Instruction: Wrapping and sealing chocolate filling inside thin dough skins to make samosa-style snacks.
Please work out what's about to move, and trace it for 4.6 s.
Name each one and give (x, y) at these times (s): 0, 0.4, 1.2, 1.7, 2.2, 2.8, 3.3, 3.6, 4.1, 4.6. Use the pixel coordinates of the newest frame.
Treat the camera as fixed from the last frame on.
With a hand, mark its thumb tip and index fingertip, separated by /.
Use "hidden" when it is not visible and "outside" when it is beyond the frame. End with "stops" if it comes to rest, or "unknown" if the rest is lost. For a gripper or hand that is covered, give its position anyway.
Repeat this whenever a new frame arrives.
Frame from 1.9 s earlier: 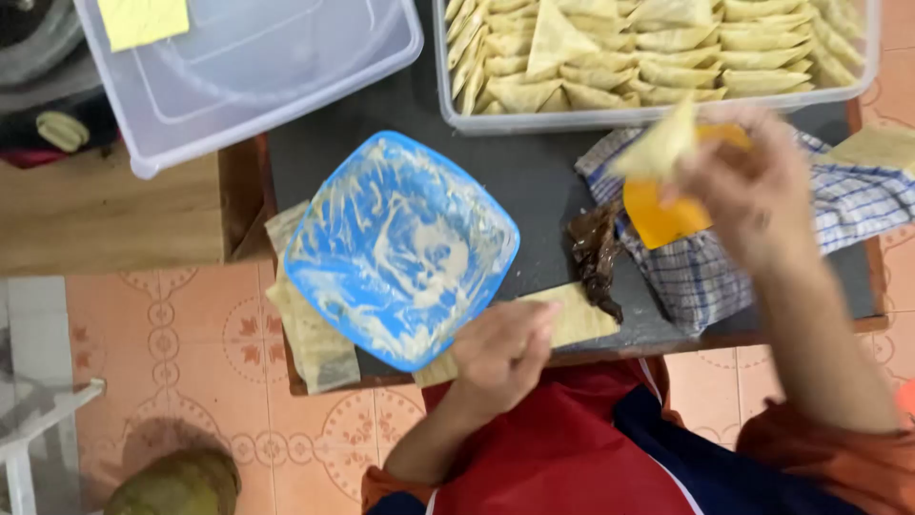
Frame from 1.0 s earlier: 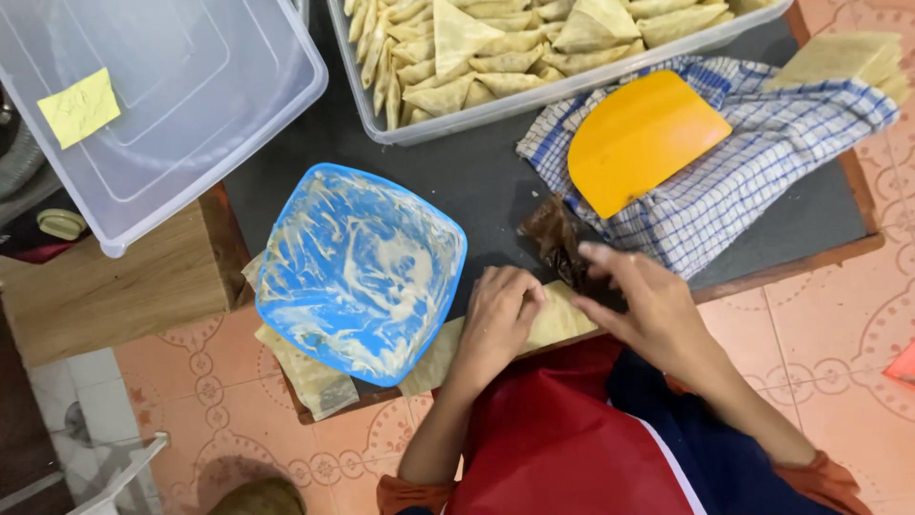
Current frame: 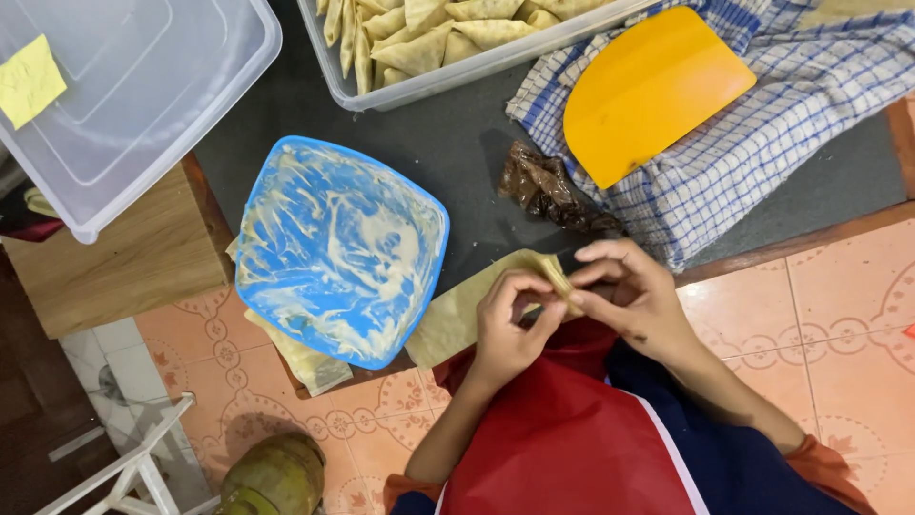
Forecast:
thin dough skin wrapper: (512, 275) (508, 280) (381, 379) (398, 340) (354, 338) (345, 383) (349, 397) (367, 374) (349, 398) (335, 417)
stack of dough strips: (483, 298) (484, 299) (520, 259) stops
left hand: (563, 305)/(549, 286) (551, 314)/(546, 293) (315, 443)/(308, 439) (443, 330)/(418, 315) (400, 338)/(359, 328) (360, 373)/(347, 363) (354, 417)/(348, 407) (354, 419)/(349, 368) (403, 415)/(390, 383) (406, 424)/(372, 379)
right hand: (583, 296)/(586, 253) (574, 307)/(576, 276) (576, 250)/(561, 248) (462, 316)/(454, 262) (420, 291)/(412, 246) (450, 325)/(432, 337) (439, 354)/(406, 344) (392, 367)/(391, 368) (397, 402)/(364, 405) (438, 328)/(410, 304)

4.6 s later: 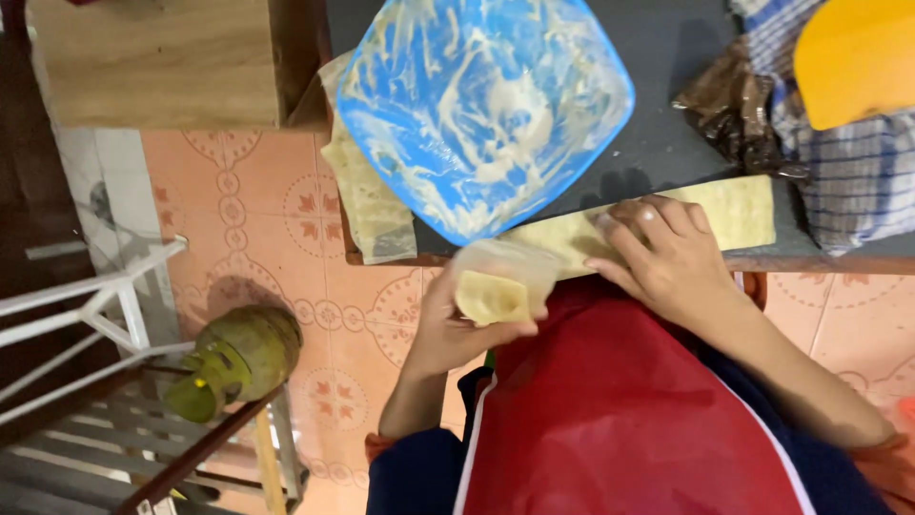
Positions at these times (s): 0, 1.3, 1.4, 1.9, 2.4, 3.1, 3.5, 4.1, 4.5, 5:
thin dough skin wrapper: (497, 289) (500, 172) (502, 166) (552, 169) (562, 211) (601, 211) (622, 197) (673, 139) (650, 158) (668, 161)
chocolate piping bag: (733, 109) (733, 109) (733, 109) (733, 109) (733, 109) (733, 109) (733, 109) (765, 138) (785, 182) (782, 169)
left hand: (535, 335)/(523, 269) (539, 216)/(493, 148) (543, 210)/(496, 141) (569, 218)/(508, 150) (591, 247)/(563, 185) (633, 250)/(616, 190) (655, 236)/(641, 180) (734, 166)/(685, 125) (662, 189)/(640, 144) (649, 193)/(636, 175)
right hand: (597, 257)/(599, 216) (595, 249)/(557, 182) (585, 279)/(559, 205) (599, 172)/(617, 75) (608, 199)/(605, 115) (789, 229)/(856, 167) (746, 205)/(797, 164) (855, 141)/(883, 104) (780, 205)/(790, 201) (765, 206)/(759, 145)

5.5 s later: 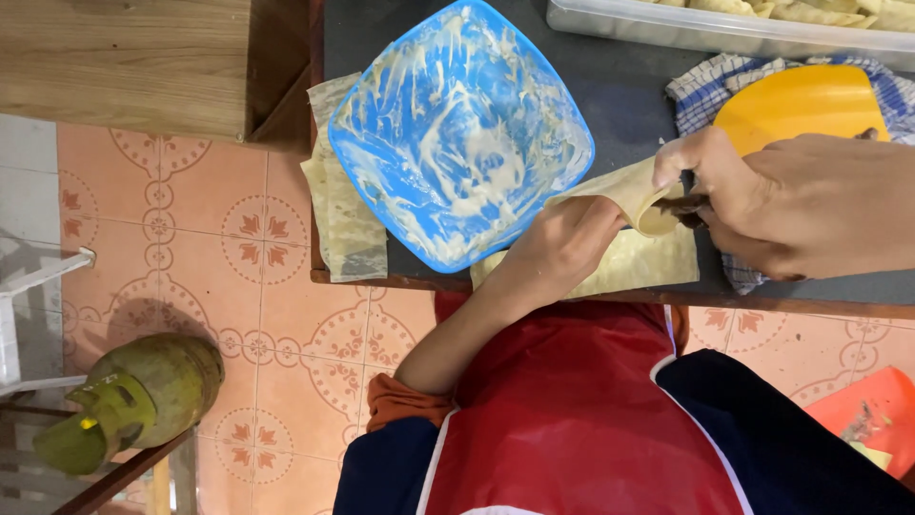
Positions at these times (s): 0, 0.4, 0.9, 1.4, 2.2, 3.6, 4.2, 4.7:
thin dough skin wrapper: (632, 195) (631, 198) (626, 203) (622, 209) (614, 249) (683, 246) (505, 201) (452, 185)
chocolate piping bag: (689, 209) (674, 215) (836, 132) (850, 164) (681, 198) (594, 157) stops
left hand: (621, 227)/(613, 218) (622, 225)/(615, 216) (613, 232)/(625, 211) (597, 239)/(608, 232) (603, 262)/(625, 232) (685, 367)/(698, 268) (528, 246)/(503, 196) (479, 210)/(448, 168)
right hand: (730, 230)/(672, 171) (683, 225)/(653, 157) (683, 231)/(666, 166) (705, 251)/(658, 195) (693, 211)/(754, 200) (688, 276)/(691, 238) (558, 209)/(561, 166) (520, 176)/(543, 187)

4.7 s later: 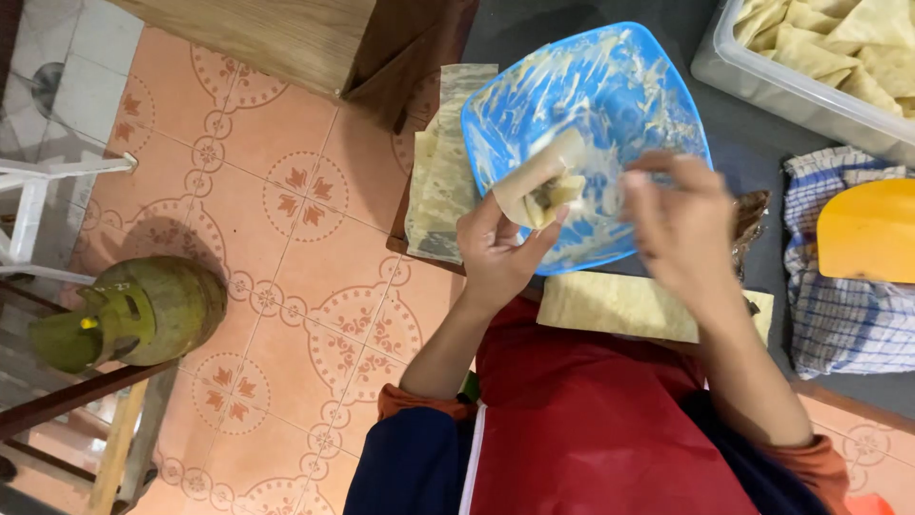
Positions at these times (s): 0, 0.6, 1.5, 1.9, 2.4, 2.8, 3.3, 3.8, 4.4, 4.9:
thin dough skin wrapper: (542, 186) (546, 175) (572, 221) (594, 221) (604, 224) (606, 241) (664, 292) (653, 296) (673, 266) (619, 302)
left hand: (563, 216)/(542, 168) (568, 203)/(546, 156) (600, 266)/(587, 204) (591, 252)/(594, 209) (589, 269)/(626, 242) (606, 279)/(620, 246) (628, 262)/(637, 256) (653, 321)/(640, 298) (616, 266)/(615, 230) (639, 284)/(651, 260)
right hand: (610, 192)/(620, 207) (624, 256)/(586, 227) (617, 242)/(666, 205) (628, 239)/(683, 194) (663, 241)/(697, 178) (625, 293)/(682, 202) (672, 284)/(763, 214) (658, 311)/(737, 232) (636, 281)/(755, 251) (614, 324)/(694, 274)

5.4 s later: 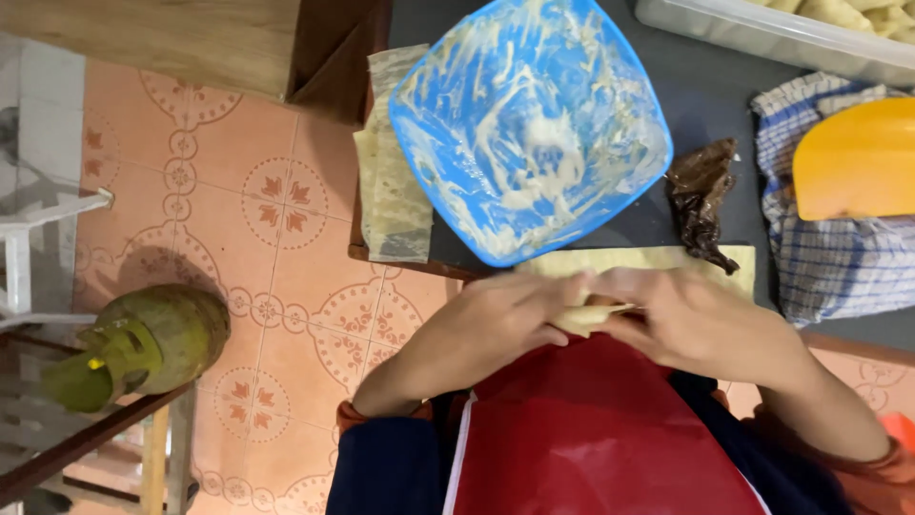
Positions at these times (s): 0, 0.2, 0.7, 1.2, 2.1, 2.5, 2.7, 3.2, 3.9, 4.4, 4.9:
thin dough skin wrapper: (586, 315) (524, 260) (466, 166) (471, 161) (405, 155) (423, 154) (481, 165) (534, 200) (509, 203) (479, 175) (505, 195)
left hand: (563, 335)/(578, 261) (539, 297)/(551, 234) (495, 205)/(473, 163) (482, 193)/(478, 158) (434, 178)/(415, 147) (450, 178)/(430, 152) (505, 190)/(484, 153) (556, 241)/(538, 190) (525, 242)/(496, 175) (494, 205)/(467, 146) (521, 229)/(499, 162)
right hand: (608, 322)/(610, 280) (600, 194)/(592, 162) (601, 171)/(584, 172) (551, 212)/(511, 199) (497, 185)/(517, 194) (582, 145)/(553, 187) (625, 161)/(530, 213) (572, 277)/(536, 169) (543, 206)/(530, 181) (578, 112)/(569, 166) (525, 256)/(496, 178)

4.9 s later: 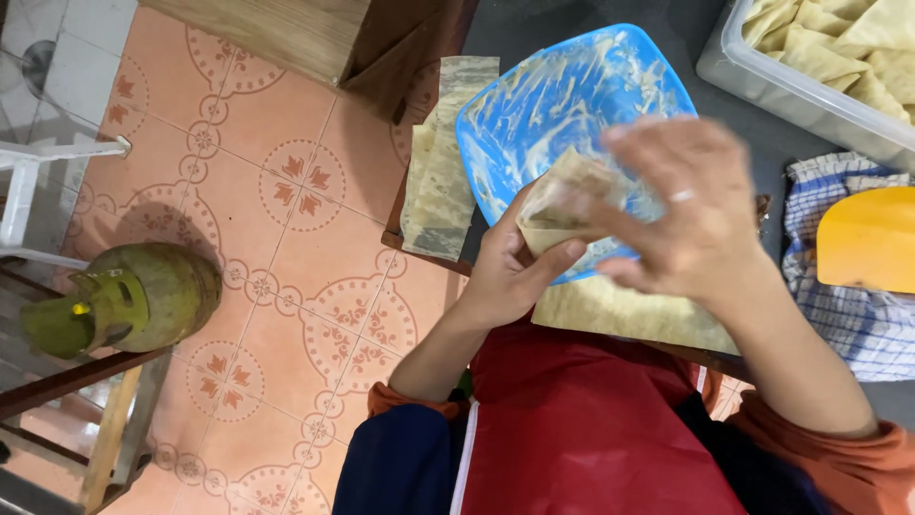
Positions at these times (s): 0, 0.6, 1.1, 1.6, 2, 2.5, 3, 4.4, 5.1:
thin dough skin wrapper: (566, 207) (572, 215) (571, 225) (567, 208) (586, 239) (592, 254) (604, 254) (637, 304) (620, 421)
left hand: (576, 244)/(566, 174) (579, 259)/(570, 178) (573, 256)/(567, 179) (570, 246)/(546, 164) (569, 262)/(580, 235) (580, 298)/(577, 258) (606, 280)/(578, 194) (596, 293)/(606, 278) (543, 355)/(551, 350)
right hand: (595, 271)/(571, 190) (669, 280)/(638, 178) (653, 264)/(633, 205) (620, 256)/(649, 210) (610, 245)/(675, 200) (634, 265)/(681, 184) (618, 277)/(683, 221) (683, 326)/(727, 291) outside/(746, 503)

